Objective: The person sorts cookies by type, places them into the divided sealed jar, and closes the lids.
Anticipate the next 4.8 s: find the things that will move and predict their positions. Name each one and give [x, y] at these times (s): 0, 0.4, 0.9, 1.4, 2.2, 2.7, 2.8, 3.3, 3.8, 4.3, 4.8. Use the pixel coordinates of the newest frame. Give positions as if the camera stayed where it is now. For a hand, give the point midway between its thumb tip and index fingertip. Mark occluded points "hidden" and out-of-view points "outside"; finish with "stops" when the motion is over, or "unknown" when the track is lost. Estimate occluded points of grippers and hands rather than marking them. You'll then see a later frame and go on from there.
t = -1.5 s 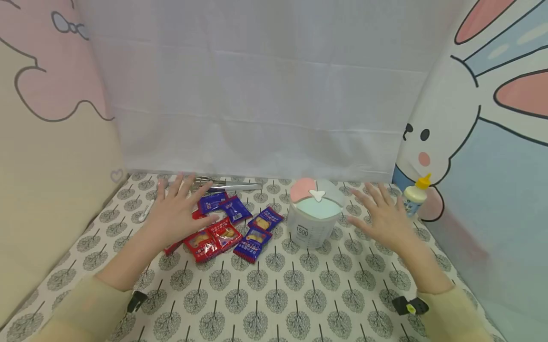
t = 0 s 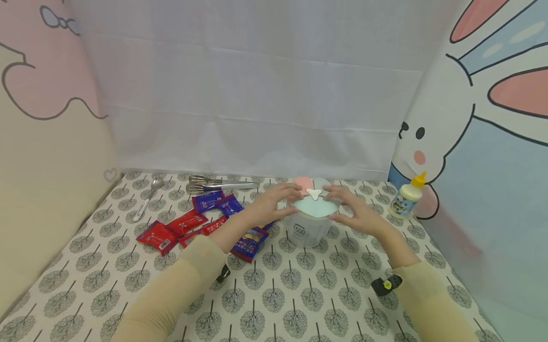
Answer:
blue cookie packet: [250, 244] [250, 244] [250, 244] [250, 244] [250, 244] [250, 242] [250, 239] [270, 215] [312, 186] [314, 185] [314, 205]
left hand: [300, 205] [300, 203] [300, 193] [301, 188] [263, 221] [254, 233] [255, 230] [275, 198] [303, 178] [308, 179] [306, 202]

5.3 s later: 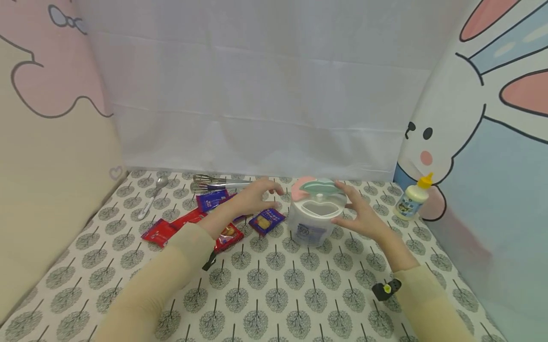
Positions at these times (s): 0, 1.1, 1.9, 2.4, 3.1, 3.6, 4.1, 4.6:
blue cookie packet: [266, 220] [263, 218] [298, 179] [323, 194] [315, 216] stops
left hand: [281, 201] [266, 213] [291, 179] [315, 196] [301, 209] [253, 194] [237, 201] [239, 203]

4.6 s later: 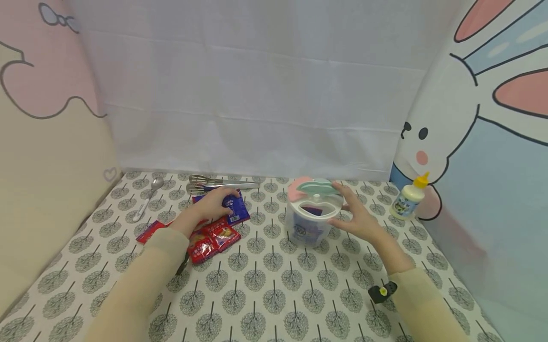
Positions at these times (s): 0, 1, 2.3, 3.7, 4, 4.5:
blue cookie packet: [235, 208] [285, 185] [315, 207] [318, 210] [317, 213] [317, 216]
left hand: [235, 204] [279, 178] [313, 211] [309, 215] [309, 221] [308, 220]

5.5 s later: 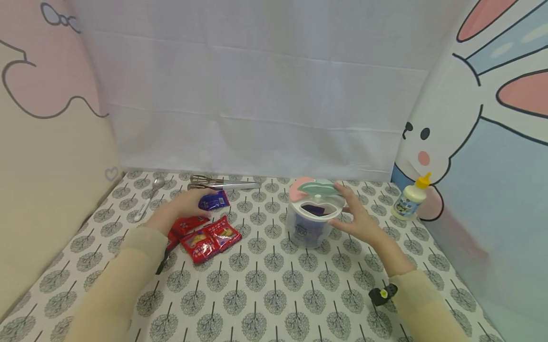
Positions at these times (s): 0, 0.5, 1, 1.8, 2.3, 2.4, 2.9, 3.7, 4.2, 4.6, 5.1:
blue cookie packet: [213, 200] [218, 204] [215, 205] [250, 184] [296, 189] [305, 188] [322, 196] [320, 210] stops
left hand: [213, 203] [217, 209] [218, 202] [248, 182] [288, 189] [296, 189] [316, 195] [310, 217] [314, 214] [315, 216] [309, 221]

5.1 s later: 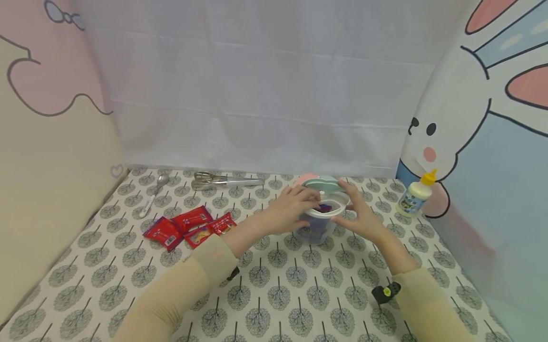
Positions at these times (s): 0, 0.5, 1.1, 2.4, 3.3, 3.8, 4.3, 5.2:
divided clear jar with pastel flip lids: [319, 211] [318, 211] [318, 210] [317, 210] [313, 208] [311, 209] [311, 209] [303, 207]
left hand: [313, 218] [309, 195] [305, 211] [301, 189] [295, 203] [294, 192] [297, 193] [285, 199]
right hand: [335, 201] [337, 204] [333, 213] [328, 205] [332, 198] [336, 200] [323, 209] [323, 200]

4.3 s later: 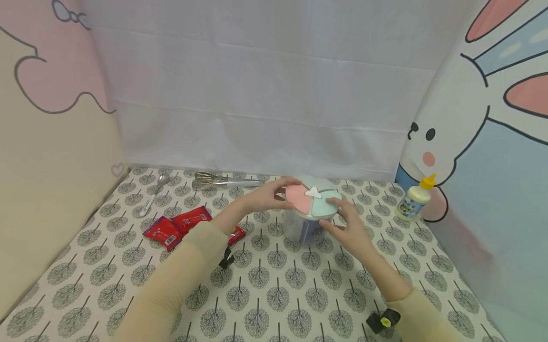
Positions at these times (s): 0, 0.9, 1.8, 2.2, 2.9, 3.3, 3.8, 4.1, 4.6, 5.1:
divided clear jar with pastel flip lids: [311, 211] [302, 209] [303, 213] stops
left hand: [297, 194] [285, 201] [286, 199] [287, 202] [289, 206] [291, 208] [290, 206] [289, 201] [286, 193] [270, 202]

